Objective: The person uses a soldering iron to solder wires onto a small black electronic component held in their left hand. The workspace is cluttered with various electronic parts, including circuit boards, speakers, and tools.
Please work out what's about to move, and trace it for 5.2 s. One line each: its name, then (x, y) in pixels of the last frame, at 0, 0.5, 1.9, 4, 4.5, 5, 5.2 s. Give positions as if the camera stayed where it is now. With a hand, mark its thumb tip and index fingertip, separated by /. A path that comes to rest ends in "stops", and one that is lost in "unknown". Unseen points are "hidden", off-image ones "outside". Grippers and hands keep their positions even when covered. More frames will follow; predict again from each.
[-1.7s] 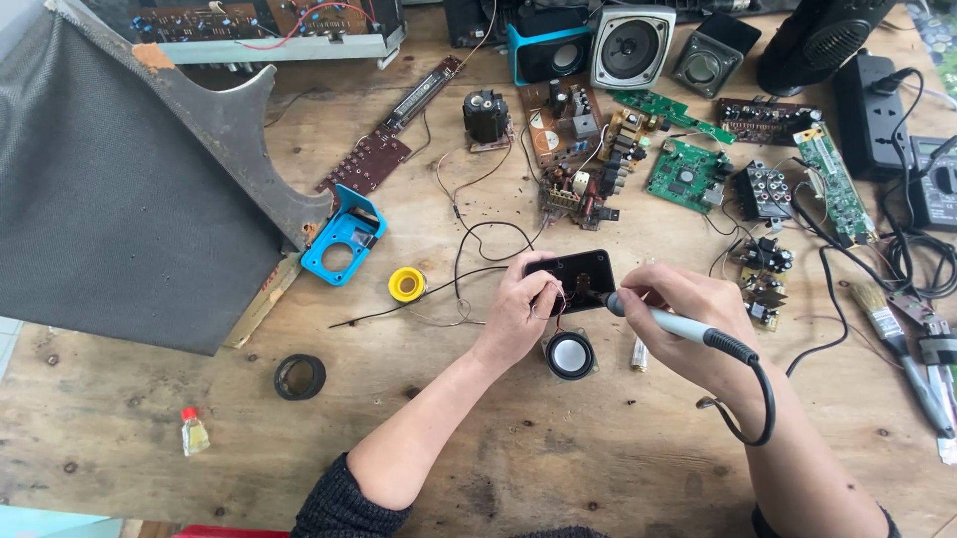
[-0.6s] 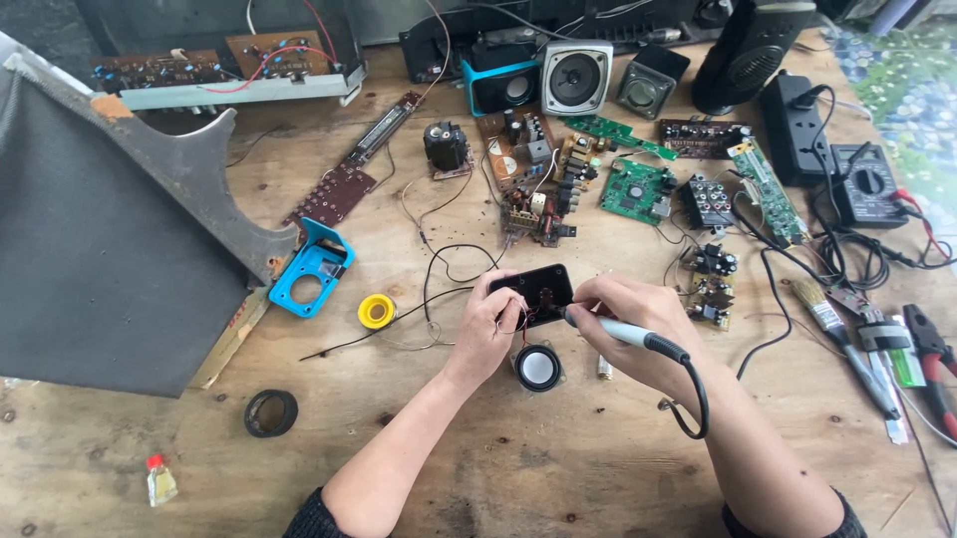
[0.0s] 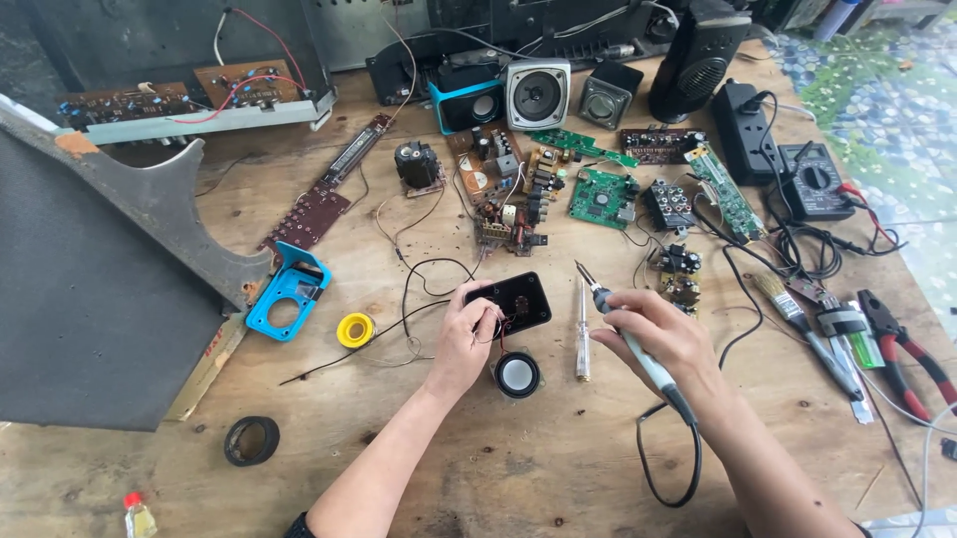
grey soldering iron: (636, 347) (621, 332) (541, 347) stops
right hand: (601, 327)/(607, 322) (590, 321)/(591, 308) unknown

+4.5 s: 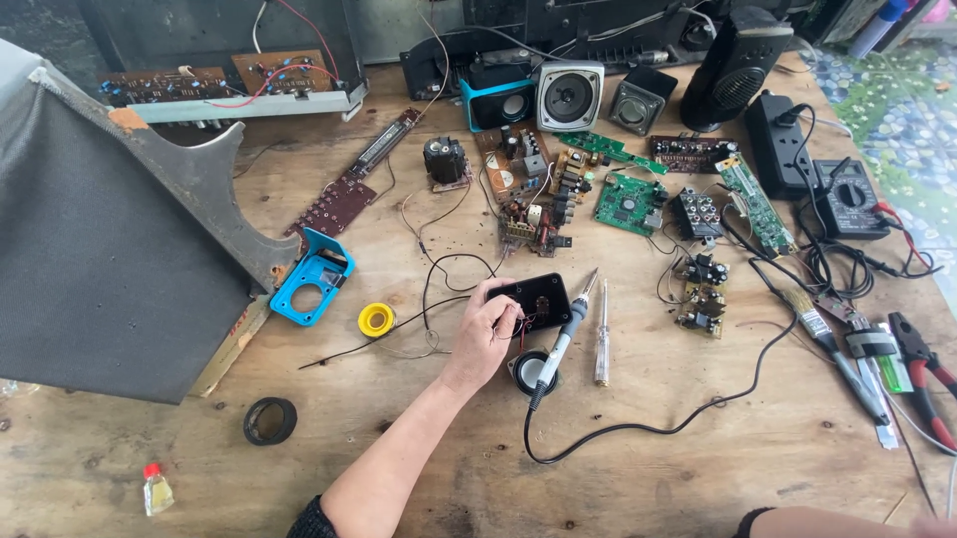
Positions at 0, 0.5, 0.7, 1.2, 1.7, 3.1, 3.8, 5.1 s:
grey soldering iron: (561, 347) (561, 347) (561, 347) (559, 345) (613, 339) (632, 297) stops

